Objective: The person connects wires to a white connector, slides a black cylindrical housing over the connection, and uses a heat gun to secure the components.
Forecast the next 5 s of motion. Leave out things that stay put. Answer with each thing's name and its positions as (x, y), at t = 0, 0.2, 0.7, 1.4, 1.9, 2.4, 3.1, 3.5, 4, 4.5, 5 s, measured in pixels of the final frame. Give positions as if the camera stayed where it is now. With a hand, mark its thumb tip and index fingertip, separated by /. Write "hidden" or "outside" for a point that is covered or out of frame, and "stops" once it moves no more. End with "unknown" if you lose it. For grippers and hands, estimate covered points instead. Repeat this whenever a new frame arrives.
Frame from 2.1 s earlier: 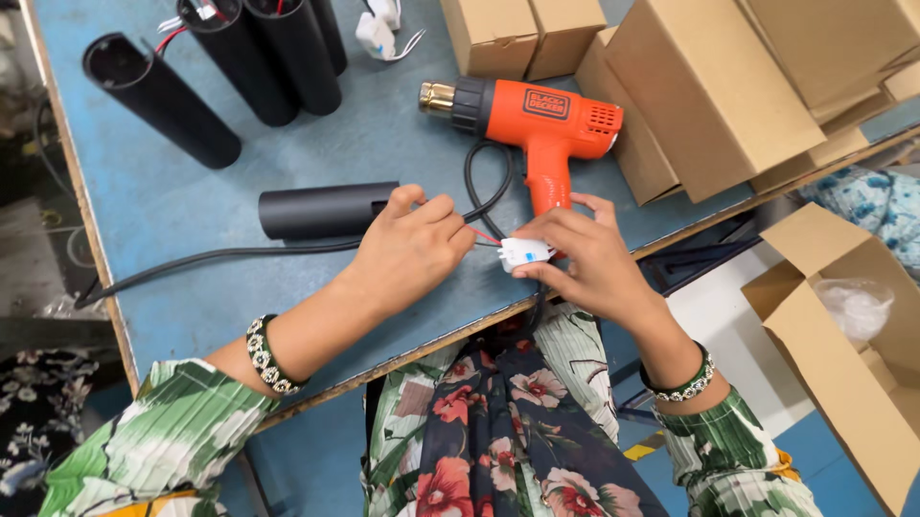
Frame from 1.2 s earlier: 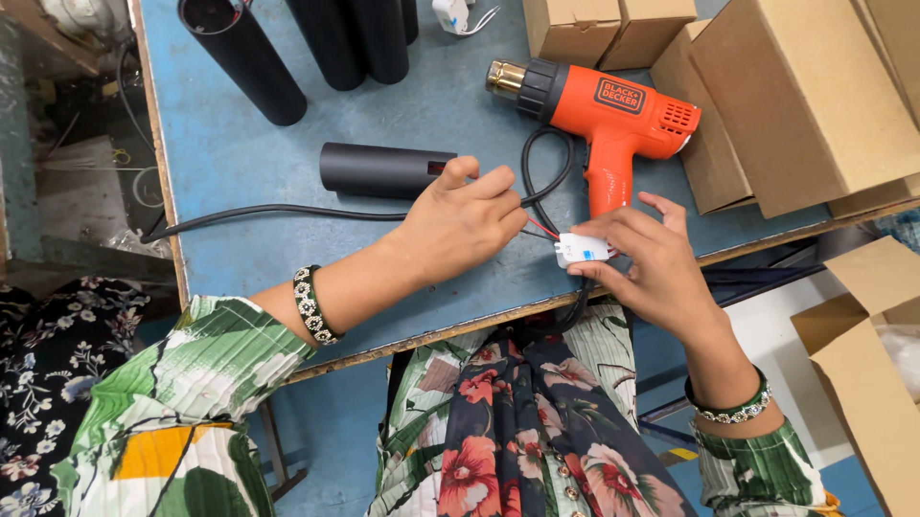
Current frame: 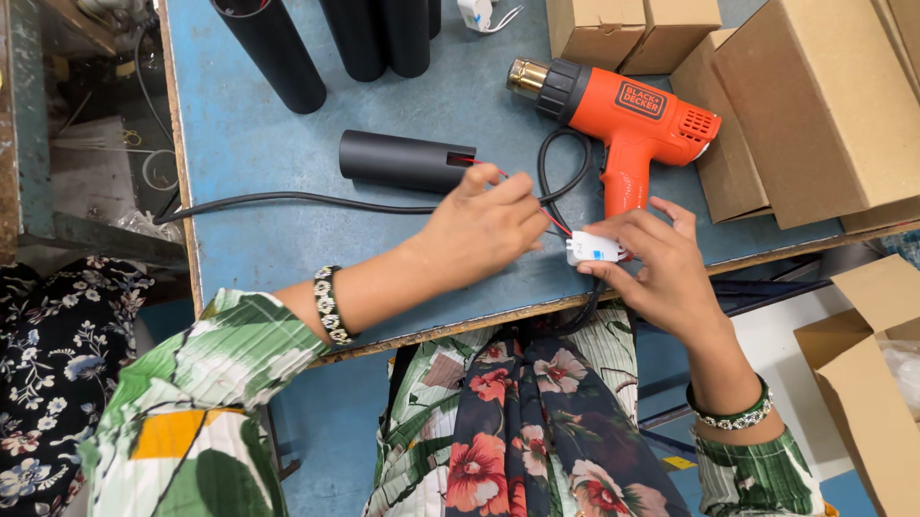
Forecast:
left hand: (535, 242)/(525, 231) (531, 229)/(525, 232) (535, 230)/(524, 228) (511, 220)/(517, 210) (501, 220)/(502, 195) (529, 237)/(522, 225) (497, 262)/(494, 253) (520, 273)/(506, 264) (517, 261)/(513, 257) (505, 260)/(510, 254) (476, 236)/(483, 221)
right hand: (582, 272)/(587, 233) (581, 274)/(586, 238) (580, 277)/(584, 239) (579, 276)/(584, 243) (592, 272)/(596, 237) (583, 261)/(586, 216) (522, 264)/(526, 255) (534, 273)/(539, 262) (535, 270)/(541, 266) (533, 273)/(538, 270) (541, 273)/(540, 267)

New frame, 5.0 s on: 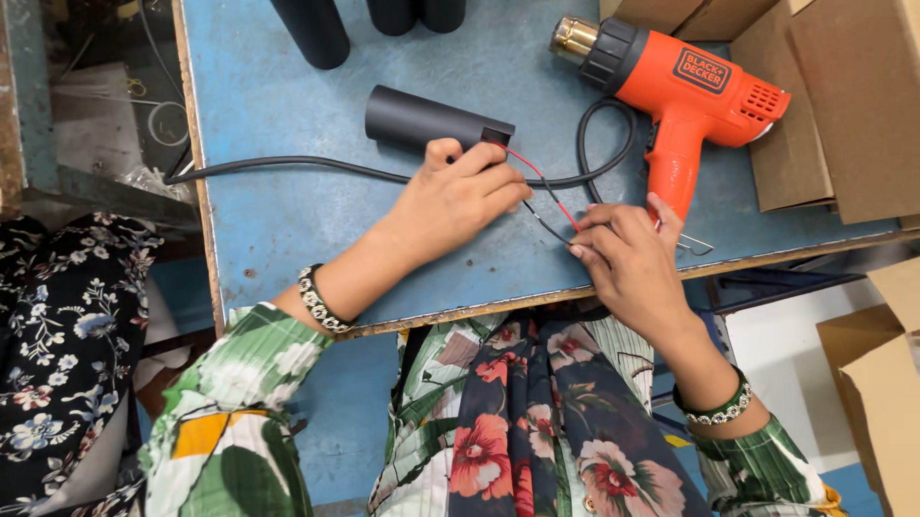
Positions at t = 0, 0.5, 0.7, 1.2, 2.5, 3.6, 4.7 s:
left hand: (513, 205)/(522, 189) (517, 216)/(516, 212) (518, 219)/(515, 213) (536, 238)/(530, 234) (550, 228)/(543, 224) (555, 228)/(544, 228) (561, 232)/(553, 229)
right hand: (577, 250)/(577, 244) (563, 251)/(569, 233) (557, 247)/(556, 233) (562, 240)/(565, 235) (566, 239)/(572, 239) (573, 240)/(579, 236) (568, 241)/(580, 243)

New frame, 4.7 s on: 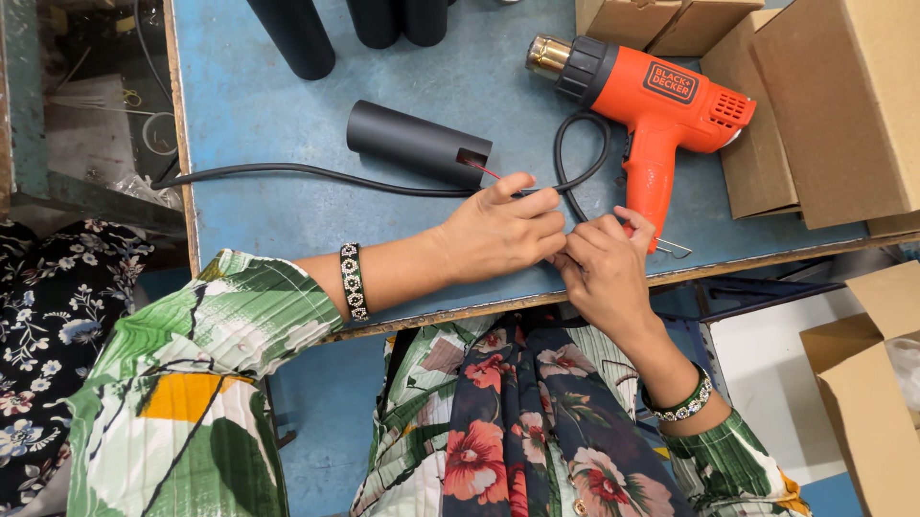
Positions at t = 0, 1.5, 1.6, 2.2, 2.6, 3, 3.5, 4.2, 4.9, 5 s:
black cylindrical housing with red and black wires: (418, 144) (422, 144) (423, 143) (420, 145) (417, 144) (412, 142) (410, 142) (398, 147) (369, 209) (369, 209)
left hand: (546, 243)/(538, 241) (538, 243)/(533, 239) (541, 242)/(534, 241) (539, 238)/(533, 237) (540, 239)/(533, 238) (487, 232)/(499, 203) (500, 224)/(500, 221) (501, 237)/(491, 236) outside outside
right hand: (553, 253)/(564, 254) (558, 253)/(562, 253) (559, 253)/(565, 251) (548, 257)/(557, 256) (545, 255)/(556, 254) (544, 252)/(549, 250) (535, 249)/(540, 243) (532, 241)/(541, 249) outside outside

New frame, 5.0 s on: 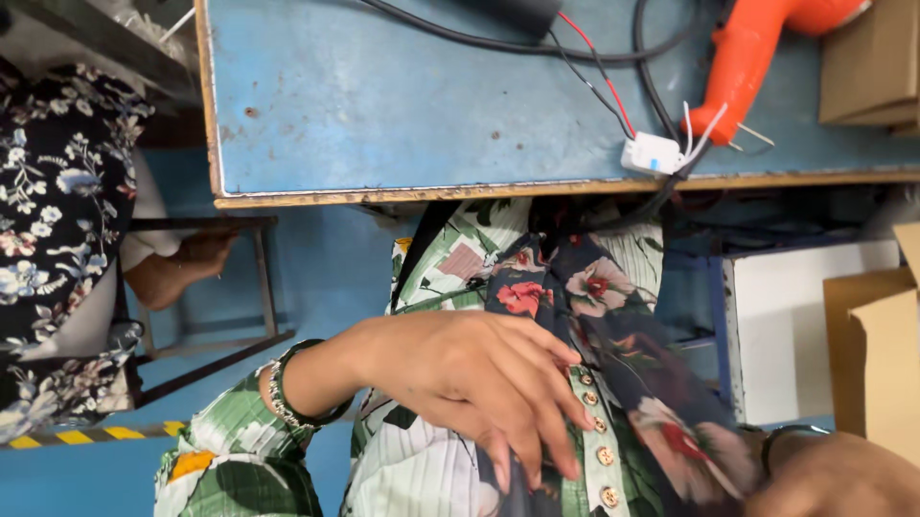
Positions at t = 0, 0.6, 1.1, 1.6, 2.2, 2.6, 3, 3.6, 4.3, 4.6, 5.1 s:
left hand: (499, 476)/(513, 473) (510, 360)/(510, 335) (544, 351)/(538, 328) (533, 308)/(525, 271) (588, 347)/(596, 323) (421, 274)/(416, 255) (488, 304)/(468, 294) (524, 291)/(525, 272) outside/(572, 507) outside/(567, 508) (575, 420)/(569, 393)
right hand: outside outside outside outside outside outside outside outside outside outside (718, 327)/(708, 307)

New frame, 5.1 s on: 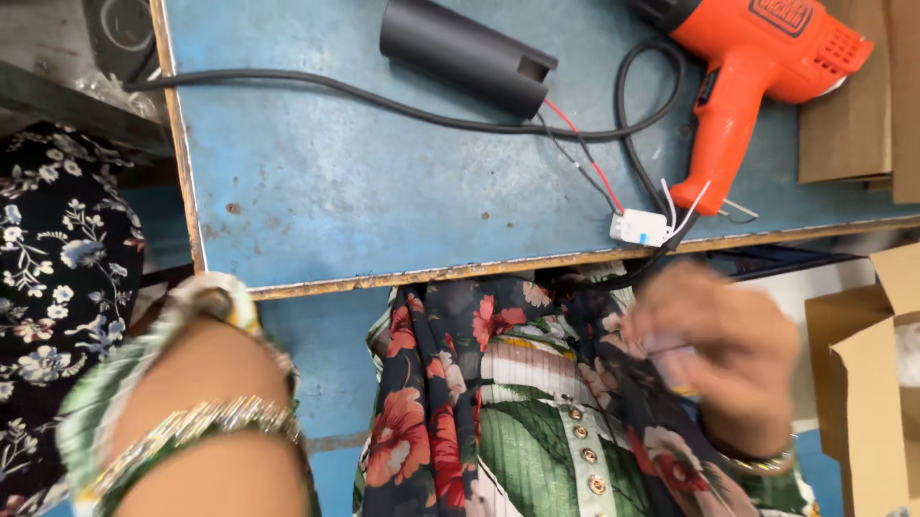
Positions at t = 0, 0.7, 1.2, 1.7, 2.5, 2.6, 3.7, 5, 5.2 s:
black cylindrical housing with red and black wires: (467, 55) (467, 55) (454, 64) (449, 70) (461, 62) (463, 55) (453, 59) stops
left hand: (502, 472)/(493, 444) (550, 220)/(558, 194) (551, 225)/(549, 211) (541, 225)/(532, 219) (543, 207)/(536, 204) (540, 204)/(540, 198) (532, 205)/(536, 188) (555, 208)/(554, 205) (556, 201)/(555, 197)
right hand: (662, 346)/(652, 325) (577, 224)/(587, 213) (571, 229)/(579, 221) (566, 228)/(573, 226) (566, 225)/(573, 225) (568, 224)/(573, 223) (566, 214)/(574, 208) (573, 226)/(582, 224) (573, 224)/(582, 222)

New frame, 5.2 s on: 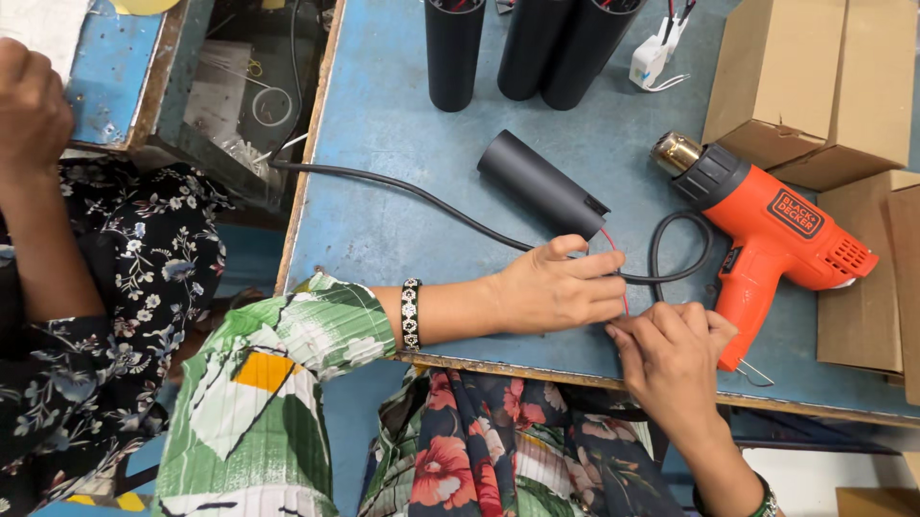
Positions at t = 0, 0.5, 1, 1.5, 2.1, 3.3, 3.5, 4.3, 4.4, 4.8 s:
black cylindrical housing with red and black wires: (543, 185) (528, 190) (525, 191) (543, 184) (537, 181) (537, 187) (533, 184) (544, 183) (542, 184) (534, 190)
left hand: (602, 305)/(602, 302) (603, 310)/(597, 304) (605, 307)/(599, 301) (597, 293)/(592, 284) (608, 285)/(604, 282) (610, 301)/(615, 293) (614, 303)/(607, 300) (619, 306)/(611, 301) (618, 306)/(610, 301) (600, 302)/(598, 297)
right hand: (614, 329)/(622, 330) (609, 327)/(621, 325) (604, 321)/(616, 320) (616, 310)/(627, 312) (612, 311)/(623, 313) (618, 314)/(625, 314) (620, 318)/(629, 317) stops

